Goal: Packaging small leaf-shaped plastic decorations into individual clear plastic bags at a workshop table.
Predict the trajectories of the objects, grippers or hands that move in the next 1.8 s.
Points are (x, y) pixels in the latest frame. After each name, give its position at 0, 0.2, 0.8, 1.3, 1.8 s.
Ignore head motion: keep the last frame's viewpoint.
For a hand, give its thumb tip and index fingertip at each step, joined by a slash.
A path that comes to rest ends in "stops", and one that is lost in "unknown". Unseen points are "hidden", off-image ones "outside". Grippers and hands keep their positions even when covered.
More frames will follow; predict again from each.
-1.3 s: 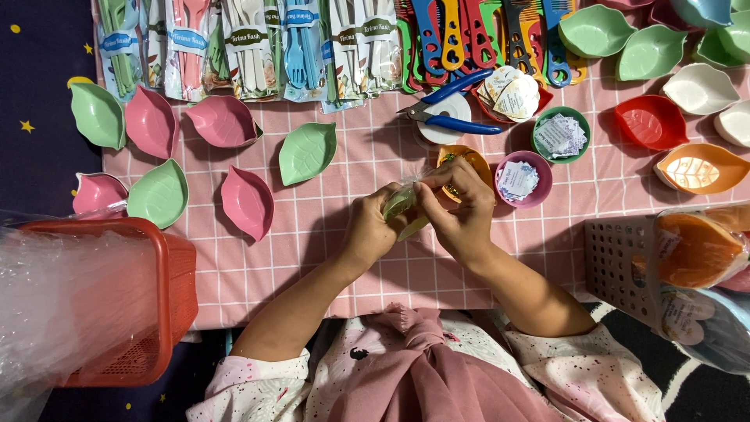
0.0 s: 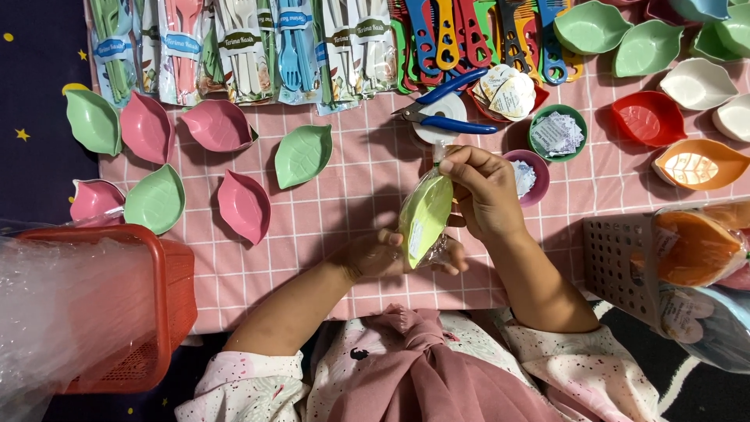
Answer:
light green leaf dish in clear plastic bag: (425, 215) (436, 206) (427, 187) (427, 185) (436, 214)
left hand: (410, 237)/(451, 232) (405, 224)/(434, 219) (401, 188)/(416, 185) (398, 189)/(411, 177) (401, 196)/(413, 185)
right hand: (443, 170)/(446, 174) (457, 159)/(461, 163) (452, 162)/(459, 164) (462, 171)/(466, 167) (475, 231)/(483, 227)

